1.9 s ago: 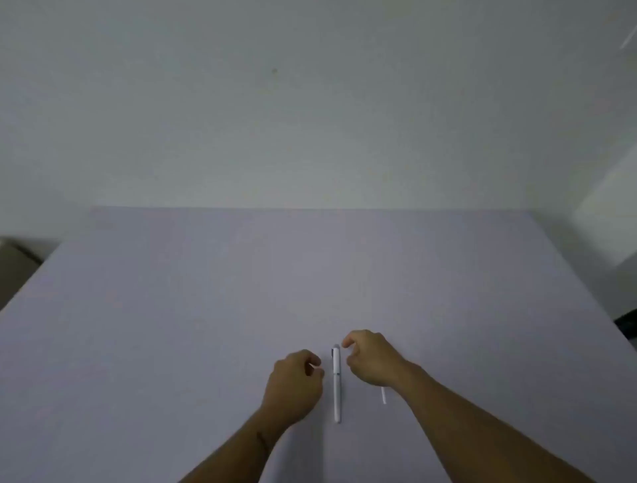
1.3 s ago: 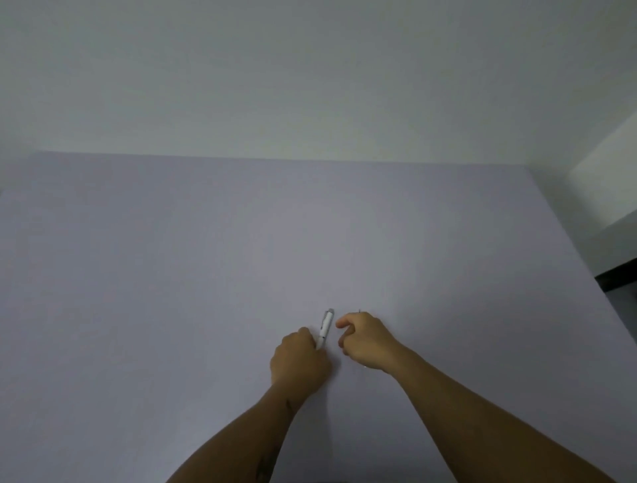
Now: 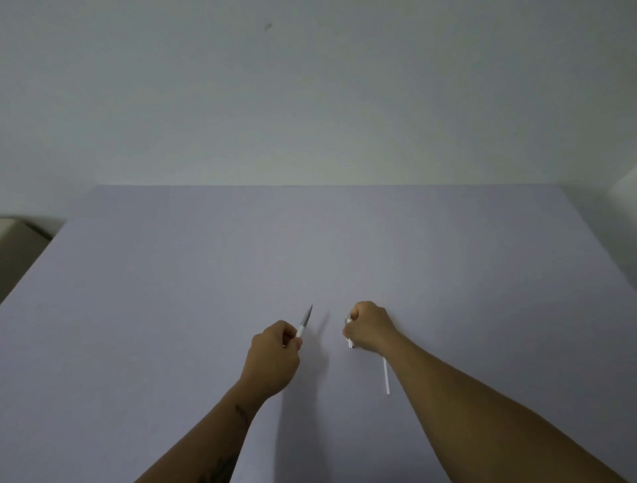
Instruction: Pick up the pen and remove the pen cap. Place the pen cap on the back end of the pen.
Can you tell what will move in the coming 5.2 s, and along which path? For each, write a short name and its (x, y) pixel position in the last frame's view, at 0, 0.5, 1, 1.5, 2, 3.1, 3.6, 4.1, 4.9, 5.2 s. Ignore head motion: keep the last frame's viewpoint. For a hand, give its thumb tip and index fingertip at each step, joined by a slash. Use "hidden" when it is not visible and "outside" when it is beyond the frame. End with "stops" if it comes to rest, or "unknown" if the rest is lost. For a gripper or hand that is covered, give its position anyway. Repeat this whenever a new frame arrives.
white pen barrel: (298, 337) (290, 337) (289, 328) (252, 338) (253, 335) (252, 334) (251, 337) (248, 338) stops
silver pen tip section: (307, 316) (299, 315) (302, 306) (273, 312) (279, 316) (280, 311) (278, 314) stops
left hand: (295, 339)/(297, 343) (289, 343)/(290, 340) (295, 330)/(290, 327) (248, 339)/(263, 341) (250, 335)/(264, 339) (249, 328)/(267, 336) (248, 330)/(266, 337) (244, 334)/(261, 341) stops
right hand: (353, 331)/(351, 332) (350, 334)/(353, 325) (299, 301)/(297, 310) (278, 313)/(259, 314) (279, 314)/(268, 319) (274, 315)/(268, 315) (280, 319)/(266, 310) (277, 321)/(259, 315) (271, 315)/(266, 315) (276, 316)/(264, 317)

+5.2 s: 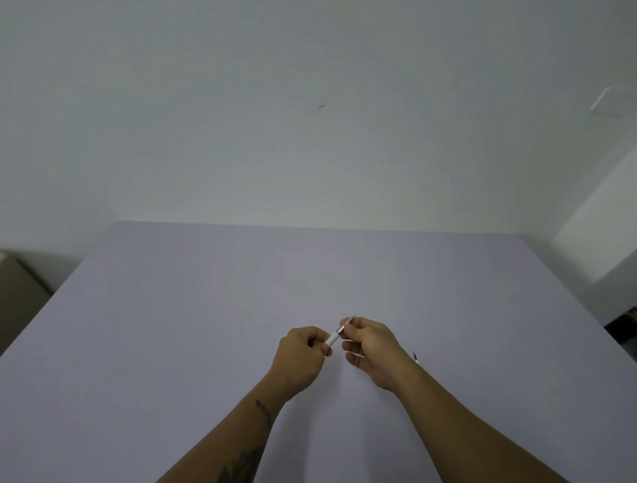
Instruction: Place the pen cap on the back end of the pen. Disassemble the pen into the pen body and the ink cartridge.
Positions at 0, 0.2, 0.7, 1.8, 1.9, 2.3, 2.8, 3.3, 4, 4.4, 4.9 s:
white pen barrel: (329, 342) (330, 342) (331, 352) (327, 358) (328, 358) (329, 355) (327, 355) (328, 352) (330, 363) (333, 361) (356, 361)
silver pen tip section: (345, 325) (346, 325) (345, 332) (342, 332) (342, 333) (343, 333) (345, 325) (361, 301) (370, 363) (369, 374) (369, 374)
clear ink cartridge with black and yellow band: hidden hidden hidden hidden hidden hidden (336, 341) (346, 323) (343, 336) (346, 335) (396, 315)
left hand: (319, 344)/(331, 347) (318, 345)/(332, 347) (325, 358)/(332, 353) (327, 359)/(330, 355) (326, 358)/(331, 355) (326, 358)/(331, 354) (323, 359)/(329, 355) (327, 359)/(332, 355) (327, 370)/(331, 366) (330, 369)/(334, 366) (351, 368)/(357, 364)
right hand: (346, 326)/(336, 328) (345, 326)/(336, 324) (348, 332)/(336, 329) (342, 336)/(330, 331) (342, 338)/(330, 332) (340, 333)/(334, 335) (348, 329)/(335, 323) (362, 304)/(353, 300) (372, 367)/(372, 374) (366, 352)/(360, 346) (395, 321)/(392, 326)

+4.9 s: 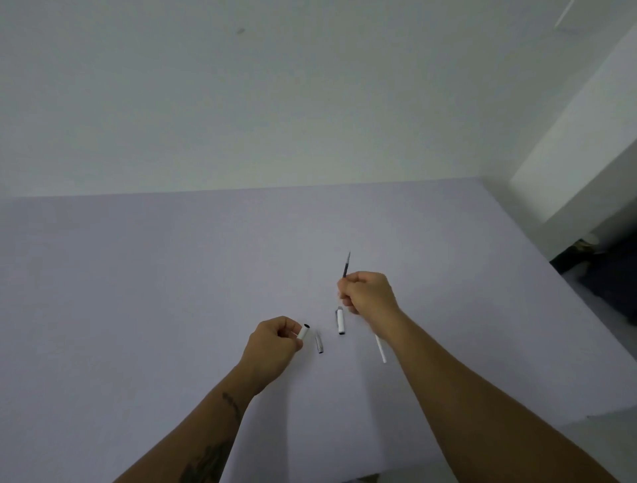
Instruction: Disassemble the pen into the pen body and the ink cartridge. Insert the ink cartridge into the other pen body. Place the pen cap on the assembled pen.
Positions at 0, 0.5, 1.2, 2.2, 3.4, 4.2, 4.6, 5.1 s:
white pen barrel: (302, 335) (308, 339) (311, 341) (302, 335) (297, 343) (251, 360) (263, 350) (270, 343)
silver pen tip section: (320, 343) (320, 343) (320, 343) (320, 343) (320, 343) (315, 338) (290, 300) (287, 310)
clear ink cartridge with black and yellow band: (343, 281) (353, 341) (352, 346) hidden hidden hidden hidden hidden
white ink cartridge: (379, 343) (379, 343) (382, 337) (301, 312) (294, 335) (248, 343) (259, 338) (264, 340)
left hand: (297, 343)/(302, 339) (303, 347)/(310, 342) (307, 349)/(313, 343) (299, 340)/(307, 339) (293, 348)/(300, 347) (248, 365)/(254, 361) (259, 360)/(267, 354) (266, 350)/(272, 346)
right hand: (342, 287)/(339, 293) (360, 348)/(363, 347) (383, 346)/(386, 346) (312, 315)/(314, 324) (306, 316)/(306, 319) (315, 337)/(322, 342) (293, 301)/(286, 307) (289, 310)/(283, 317)

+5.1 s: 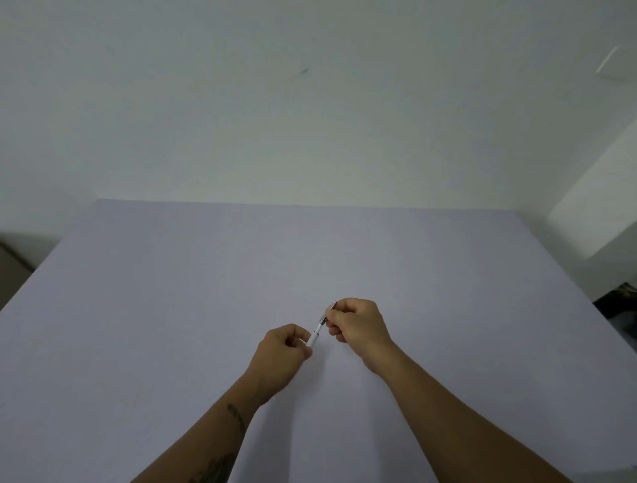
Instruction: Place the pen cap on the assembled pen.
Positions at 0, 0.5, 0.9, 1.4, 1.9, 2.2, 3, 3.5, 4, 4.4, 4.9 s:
white pen barrel: (311, 343) (313, 333) (320, 336) (328, 334) (321, 330) (319, 328) (317, 318) stops
silver pen tip section: (329, 313) (331, 315) (339, 318) (348, 319) (339, 312) (336, 309) (332, 302) stops
left hand: (306, 349)/(312, 346) (310, 337)/(317, 334) (315, 339)/(322, 337) (324, 337)/(329, 335) (317, 333)/(322, 332) (315, 331)/(319, 330) (314, 324)/(317, 322) (318, 326)/(321, 324) stops
right hand: (331, 314)/(325, 319) (332, 319)/(329, 325) (331, 317)/(334, 332) (347, 318)/(343, 323) (334, 311)/(331, 314) (330, 308)/(335, 318) (328, 299)/(323, 305) (328, 297)/(332, 312) (334, 303)/(326, 306) (335, 304)/(323, 300) (332, 302)/(326, 307)

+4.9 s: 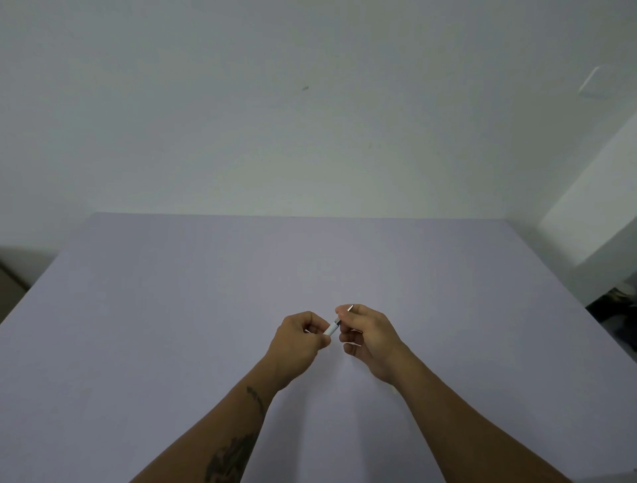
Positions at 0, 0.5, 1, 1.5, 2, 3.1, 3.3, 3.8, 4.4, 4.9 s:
white pen barrel: (329, 332) (335, 334) (335, 335) (333, 335) (332, 333) (337, 336) (335, 338) (341, 342) (341, 346) (339, 348)
silver pen tip section: (344, 315) (350, 318) (350, 319) (349, 318) (347, 317) (352, 321) (350, 322) (358, 325) (358, 330) (351, 330)
left hand: (327, 337)/(330, 335) (331, 339)/(335, 337) (331, 338)/(334, 337) (331, 338)/(333, 337) (329, 337)/(333, 336) (333, 339)/(336, 338) (332, 342)/(335, 340) (337, 346)/(340, 343) (335, 349)/(339, 347) (336, 352)/(339, 350)
right hand: (339, 313)/(333, 318) (344, 312)/(344, 325) (343, 313)/(345, 326) (344, 315)/(337, 321) (347, 315)/(337, 315) (344, 314)/(347, 329) (351, 320)/(340, 319) (352, 321)/(347, 329) (353, 325)/(354, 338) (402, 339)/(395, 333)

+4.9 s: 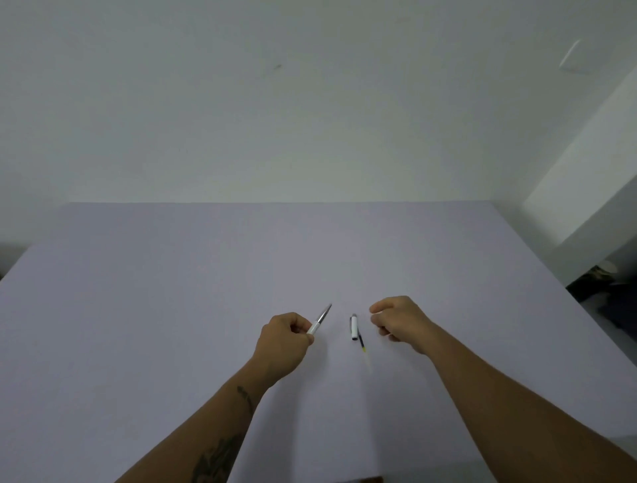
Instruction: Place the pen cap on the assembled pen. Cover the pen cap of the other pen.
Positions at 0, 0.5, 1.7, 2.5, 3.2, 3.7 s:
white pen barrel: (312, 331) (312, 331) (290, 330) (293, 322) (337, 374) (336, 374)
white pen cap with clip: (354, 328) (354, 326) (305, 307) (310, 292) (330, 332) (329, 331)
left hand: (309, 335)/(312, 332) (309, 337)/(313, 337) (286, 334)/(290, 335) (295, 325)/(292, 320) (280, 352)/(265, 322) (279, 355)/(265, 324)
right hand: (376, 320)/(370, 315) (357, 318)/(363, 328) (310, 299)/(304, 305) (302, 304)/(297, 310) (331, 339)/(331, 338) (330, 340)/(331, 326)

